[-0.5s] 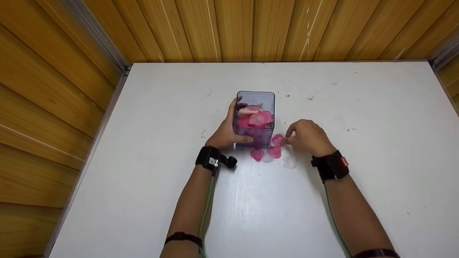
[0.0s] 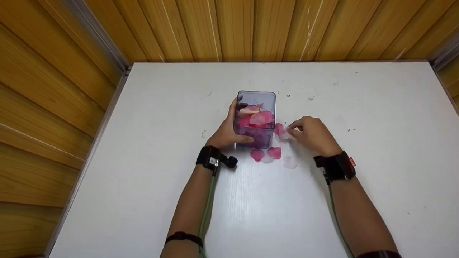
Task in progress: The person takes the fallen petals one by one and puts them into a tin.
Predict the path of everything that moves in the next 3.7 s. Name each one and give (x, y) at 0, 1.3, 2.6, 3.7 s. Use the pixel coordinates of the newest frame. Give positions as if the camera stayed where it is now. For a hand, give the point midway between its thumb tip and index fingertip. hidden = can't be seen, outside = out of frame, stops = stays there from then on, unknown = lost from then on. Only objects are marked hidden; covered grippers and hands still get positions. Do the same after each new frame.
pink petal: (280, 131) (280, 127) (278, 129) (257, 104)
right hand: (293, 133) (283, 104) (287, 128) (267, 107)

